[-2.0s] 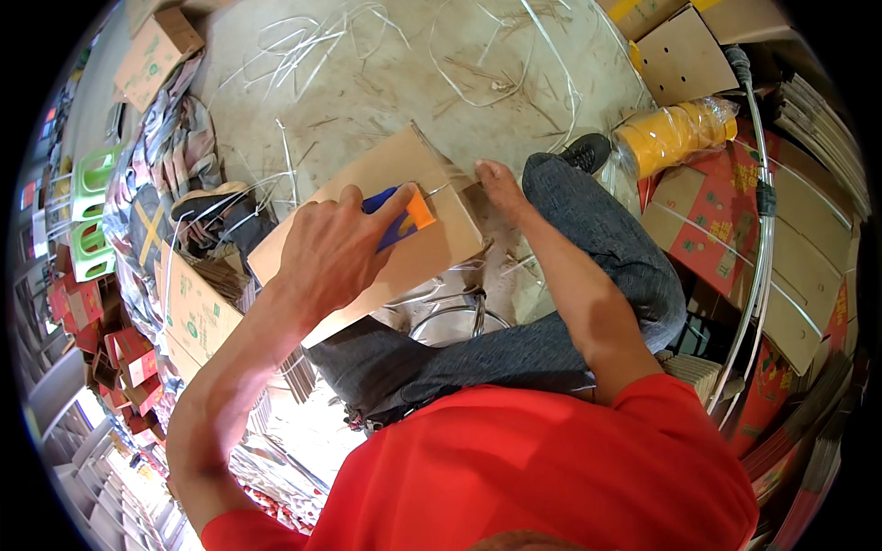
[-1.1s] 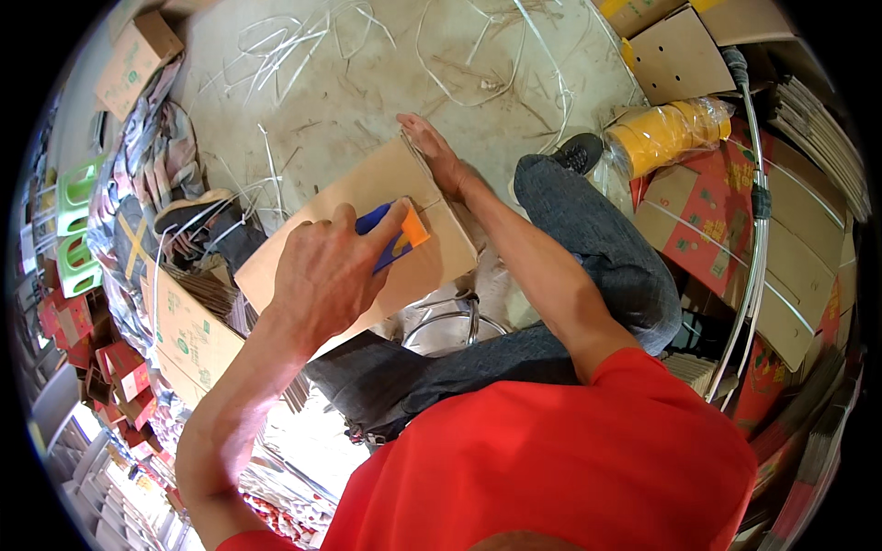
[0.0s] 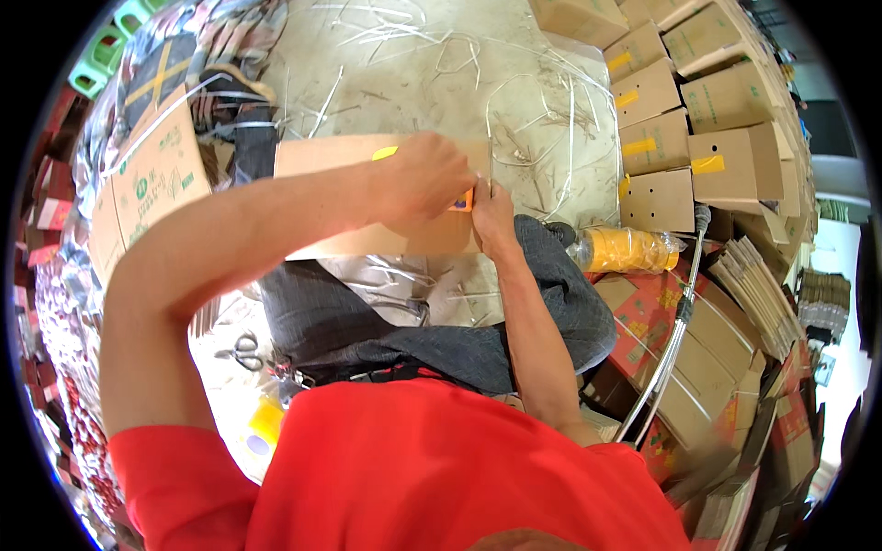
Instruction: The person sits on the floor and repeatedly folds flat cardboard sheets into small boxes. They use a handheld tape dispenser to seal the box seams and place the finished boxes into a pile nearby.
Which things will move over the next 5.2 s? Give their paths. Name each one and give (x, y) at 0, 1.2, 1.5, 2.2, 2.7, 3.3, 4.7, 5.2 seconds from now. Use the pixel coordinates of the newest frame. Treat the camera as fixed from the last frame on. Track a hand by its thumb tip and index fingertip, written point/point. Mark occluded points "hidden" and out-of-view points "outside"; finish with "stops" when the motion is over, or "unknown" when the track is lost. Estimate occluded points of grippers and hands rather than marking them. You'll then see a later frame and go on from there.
brown cardboard box with green print: (386, 200) (426, 182) (429, 179) (441, 173) (471, 182) (490, 180) (495, 164) (503, 203)
blue and orange tape dispenser: (441, 190) (403, 167) (476, 158) (341, 205) (361, 201) (358, 167) (252, 242) (270, 328)
left hand: (449, 201)/(457, 185) (386, 194)/(414, 144) (455, 174)/(477, 137) (332, 222)/(355, 191) (385, 217)/(388, 213) (355, 167)/(333, 152) (263, 278)/(222, 264) (271, 329)/(256, 320)
right hand: (481, 172)/(472, 185) (539, 177)/(544, 151) (498, 217)/(534, 151) (565, 167)/(567, 178) (562, 162)/(592, 162) (569, 159)/(590, 160) (596, 159)/(602, 167) (602, 200)/(613, 202)

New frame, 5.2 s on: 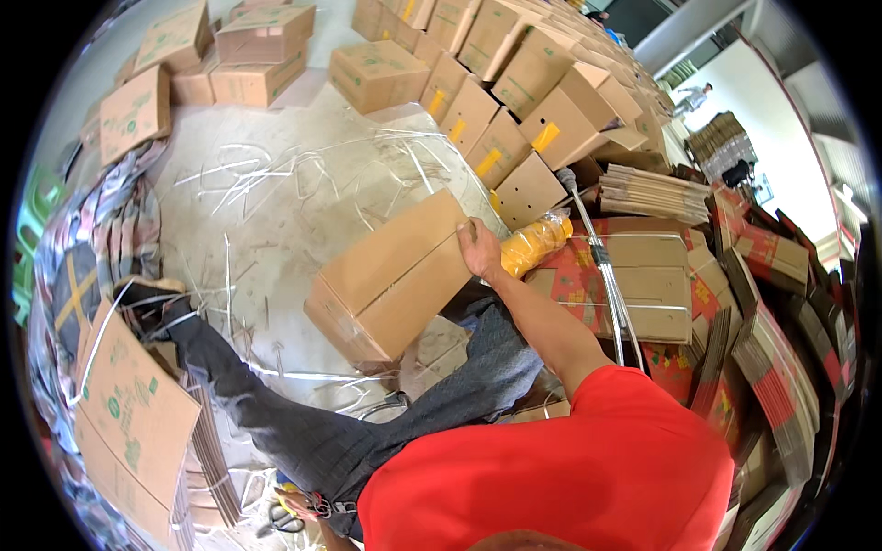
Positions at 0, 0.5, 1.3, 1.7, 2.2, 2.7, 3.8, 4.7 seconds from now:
brown cardboard box with green print: (393, 280) (393, 265) (363, 231) hidden hidden hidden hidden hidden
brown cardboard box with green print: (134, 420) (134, 420) (134, 420) (134, 420) (133, 473) (132, 470) (322, 201) (322, 217)
white plastic strap: (99, 337) (99, 337) (99, 337) (99, 337) (99, 337) (107, 349) (257, 173) (220, 214)
left hand: (290, 489)/(274, 489) (299, 327)/(288, 324) (255, 163)/(258, 161) (208, 86)/(160, 67) (193, 412)/(151, 399) (187, 404)/(169, 387) (263, 319)/(226, 320) (197, 360)/(218, 354)
right hand: (460, 225)/(471, 219) (468, 219)/(476, 217) (472, 208)/(476, 202) (462, 213)/(463, 205) (424, 243)/(421, 234) (420, 260)/(415, 244) (475, 165)/(462, 167) (463, 175)/(453, 179)

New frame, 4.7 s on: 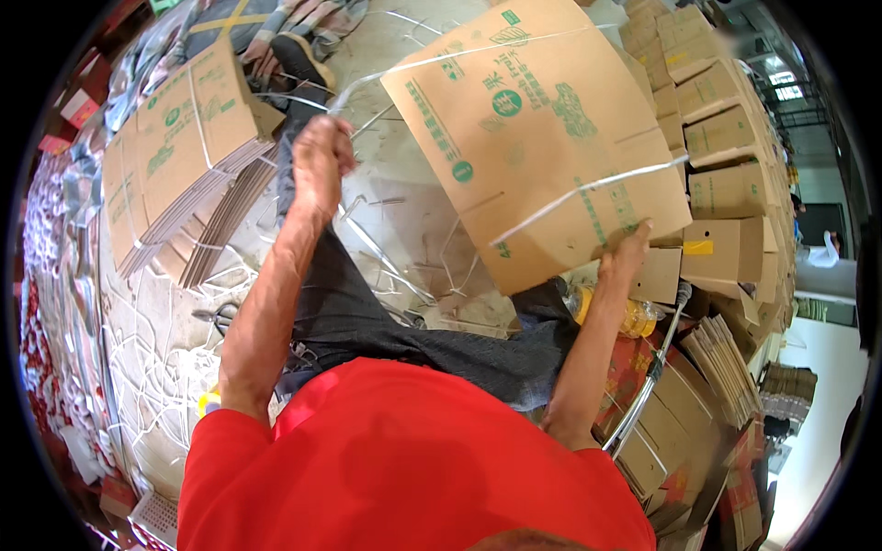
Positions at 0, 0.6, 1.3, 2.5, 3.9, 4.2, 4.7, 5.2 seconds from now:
brown cardboard box with green print: (537, 138) (564, 134) (547, 184) (498, 199) (476, 255) (445, 217) (450, 196) (463, 156)
white plastic strap: (448, 56) (482, 116) (71, 265) hidden hidden hidden hidden hidden
left hand: (332, 122)/(353, 138) (445, 209)/(450, 221) (59, 289)/(59, 286) (365, 148)/(360, 134) (410, 262)/(392, 258) (371, 260)/(360, 260) (379, 161)/(370, 150) (388, 141)/(385, 117)
right hand: (650, 222)/(635, 218) (656, 231)/(640, 222) (650, 223)/(636, 229) (606, 237)/(602, 232) (619, 249)/(608, 235) (598, 237)/(583, 226) (576, 238)/(574, 225) (508, 215)/(530, 197)

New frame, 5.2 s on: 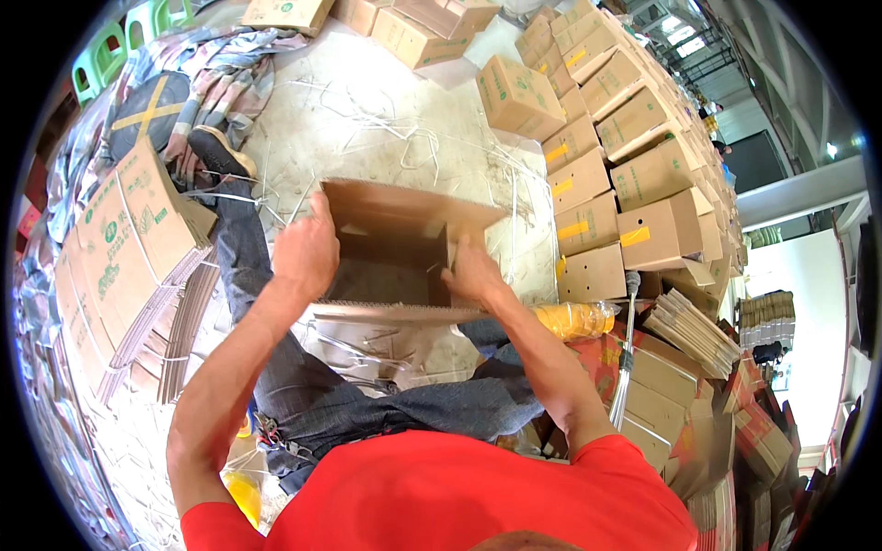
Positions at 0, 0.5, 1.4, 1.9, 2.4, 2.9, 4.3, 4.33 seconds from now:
brown cardboard box with green print: (400, 252) (422, 265) (418, 271) (397, 258) (392, 275) stops
left hand: (321, 233)/(313, 210) (407, 312)/(383, 295) (371, 262)/(347, 220) (341, 245)/(310, 195) (452, 241)/(469, 226) (434, 269)/(457, 257) (440, 272)/(459, 252) (441, 272)/(460, 252)
right hand: (450, 272)/(467, 247) (467, 260)/(470, 239) (480, 281)/(476, 278) (458, 282)/(457, 269) (457, 282)/(460, 271) (459, 284)/(466, 267) (522, 274)/(526, 272) (521, 274)/(528, 270)

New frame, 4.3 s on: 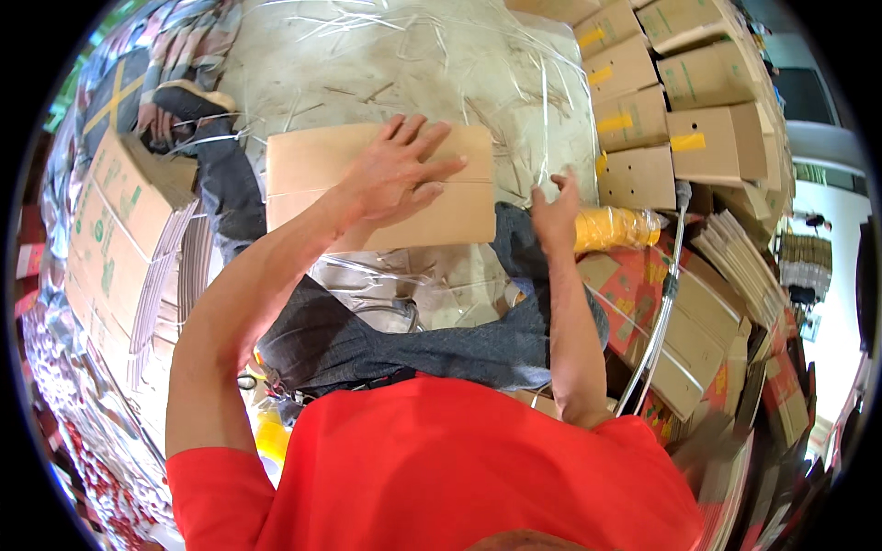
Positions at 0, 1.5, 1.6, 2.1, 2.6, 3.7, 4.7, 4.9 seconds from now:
blue and orange tape dispenser: hidden (194, 339) (154, 322) (466, 178) (489, 181) (492, 185) (508, 175) (517, 176)
brown cardboard box with green print: (380, 187) (391, 175) (381, 177) (365, 193) (392, 190) (402, 197) (370, 196) (365, 196)
left hand: (443, 184)/(467, 157) (232, 322)/(212, 333) (211, 300)/(181, 297) (429, 201)/(421, 149) (436, 201)/(429, 154) (413, 204)/(464, 158) (430, 197)/(462, 165) (426, 199)/(462, 167)
right hand: (551, 179)/(559, 173) (493, 163)/(486, 160) (485, 162)/(476, 164) (461, 169)/(457, 162) (484, 166)/(461, 175) (536, 157)/(529, 175) (448, 182)/(438, 191) (434, 185)/(421, 193)

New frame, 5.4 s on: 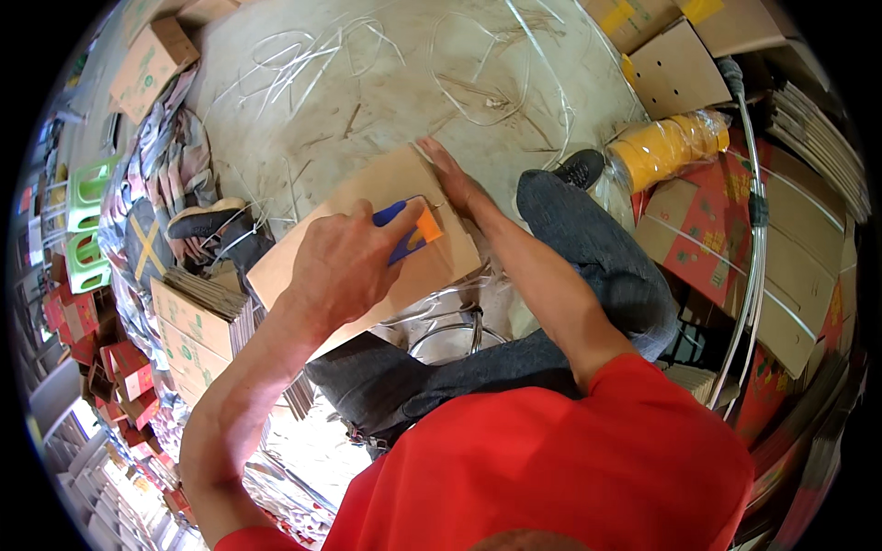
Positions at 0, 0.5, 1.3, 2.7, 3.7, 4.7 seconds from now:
blue and orange tape dispenser: (405, 229) (411, 221) (302, 293) (320, 283) (335, 230) (331, 241)
brown cardboard box with green print: (365, 251) (368, 250) (358, 257) (376, 225) (425, 183) (449, 161)
left hand: (394, 252)/(413, 202) (399, 236)/(406, 215) (300, 304)/(308, 282) (333, 299)/(313, 267) (368, 237)/(368, 228) (324, 238)/(308, 241)
right hand: (421, 158)/(418, 138) (445, 142)/(444, 153) (454, 173)/(461, 194) (398, 146)/(404, 96) (492, 90)/(519, 54) (496, 86)/(521, 52)

